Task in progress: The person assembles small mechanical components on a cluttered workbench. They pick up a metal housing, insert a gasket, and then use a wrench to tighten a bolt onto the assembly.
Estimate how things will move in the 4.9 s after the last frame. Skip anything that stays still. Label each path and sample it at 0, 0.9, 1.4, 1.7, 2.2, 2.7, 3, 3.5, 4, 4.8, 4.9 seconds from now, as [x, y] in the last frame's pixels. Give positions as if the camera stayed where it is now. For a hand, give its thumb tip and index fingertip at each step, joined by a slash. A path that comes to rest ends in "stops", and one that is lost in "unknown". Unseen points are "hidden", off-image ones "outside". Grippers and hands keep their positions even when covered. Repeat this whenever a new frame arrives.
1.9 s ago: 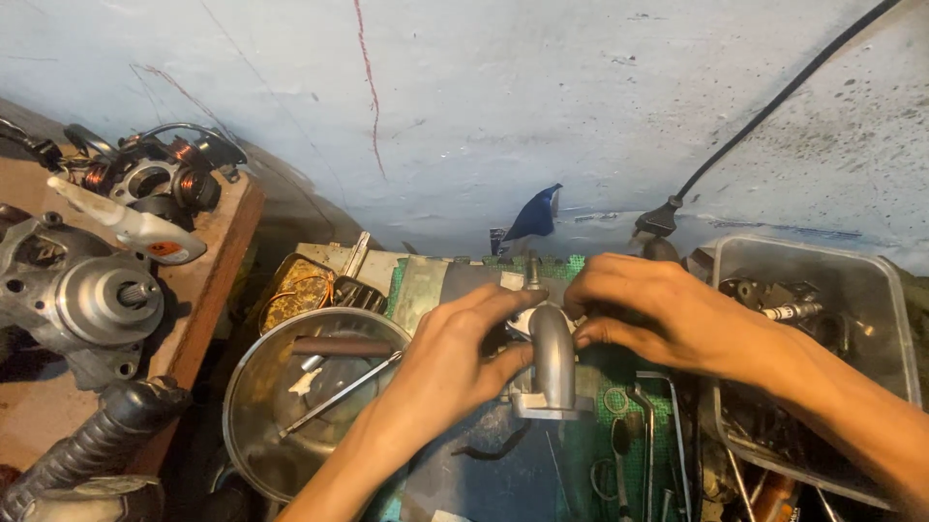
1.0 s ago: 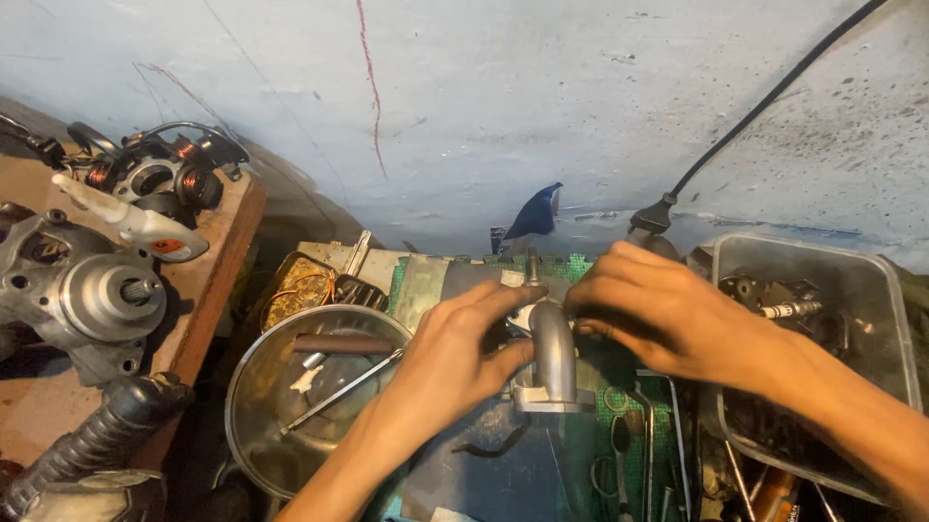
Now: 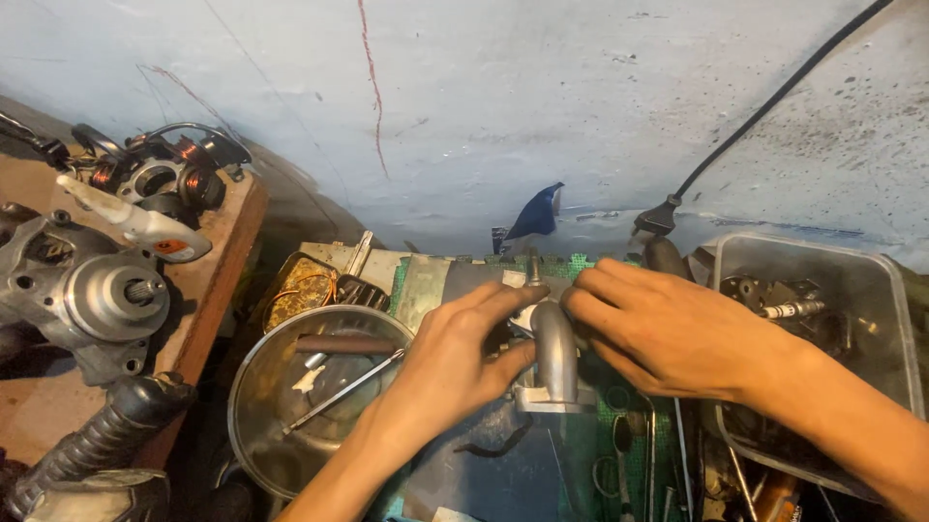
carburetor with curved metal intake pipe: [552, 348] [550, 349] [551, 346] [552, 348] [550, 347] [549, 348] [552, 347] [553, 351] [556, 349] [562, 368] [562, 360]
left hand: [535, 352]/[543, 289] [530, 354]/[538, 286] [540, 354]/[542, 288] [535, 357]/[542, 288] [535, 353]/[543, 286] [526, 334]/[533, 285] [507, 327]/[525, 289] [511, 326]/[514, 294] [513, 327]/[515, 306] [523, 342]/[519, 322] [525, 339]/[516, 321]
right hand: [594, 343]/[582, 311] [594, 344]/[580, 312] [590, 333]/[588, 307] [595, 350]/[582, 313] [588, 340]/[587, 315] [593, 343]/[585, 314] [595, 339]/[591, 313] [595, 336]/[590, 315] [679, 294]/[685, 274] [871, 379]/[822, 311] [880, 400]/[805, 324]

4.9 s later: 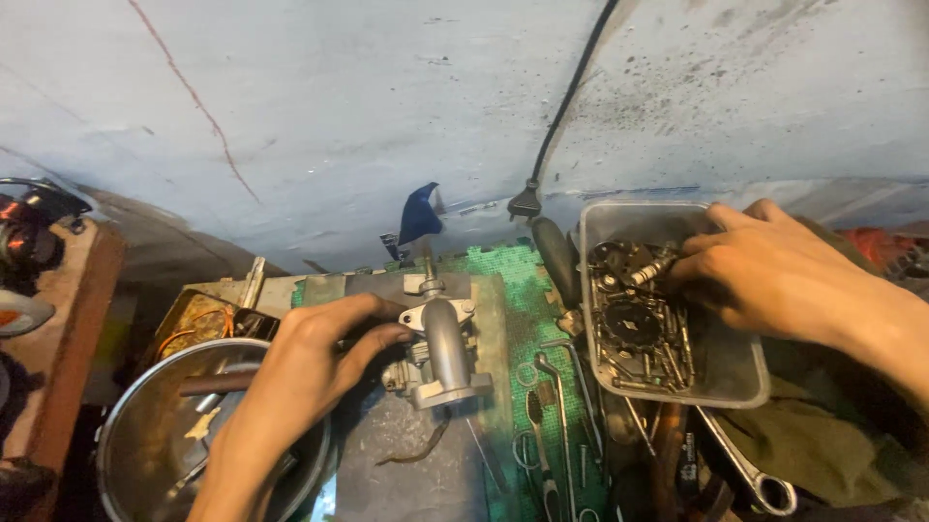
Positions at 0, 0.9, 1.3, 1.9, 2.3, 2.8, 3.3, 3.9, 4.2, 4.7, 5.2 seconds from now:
long steel bolt: hidden hidden hidden [632, 291] [613, 260] [633, 271] [653, 281] [679, 335] stops
flat oval flange gasket: hidden hidden hidden hidden hidden hidden hidden [658, 278] [652, 227] stops
left hand: [400, 336]/[391, 320] [397, 335]/[388, 318] [396, 334]/[389, 306] [391, 336]/[394, 296] [395, 334]/[395, 297] stops
right hand: [725, 320]/[662, 266] [693, 325]/[657, 274] [720, 346]/[675, 298] [662, 283]/[657, 283] [641, 261]/[617, 247] [707, 253]/[687, 228] [665, 281]/[641, 242] [706, 292]/[681, 256] [686, 245]/[685, 218] [690, 273]/[666, 221] [692, 330]/[637, 275]

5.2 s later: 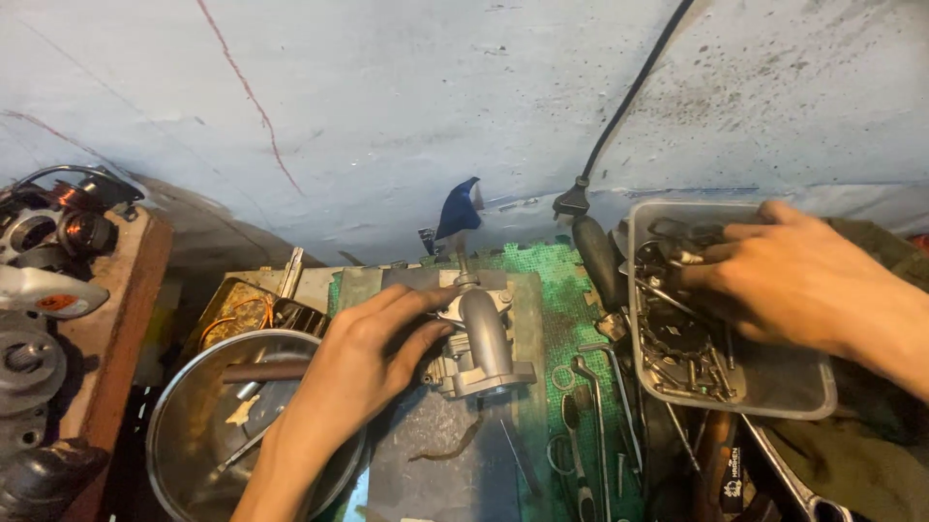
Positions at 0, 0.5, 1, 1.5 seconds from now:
right hand: [742, 340]/[682, 281] [750, 320]/[707, 279] [731, 319]/[670, 260] [747, 312]/[686, 241]

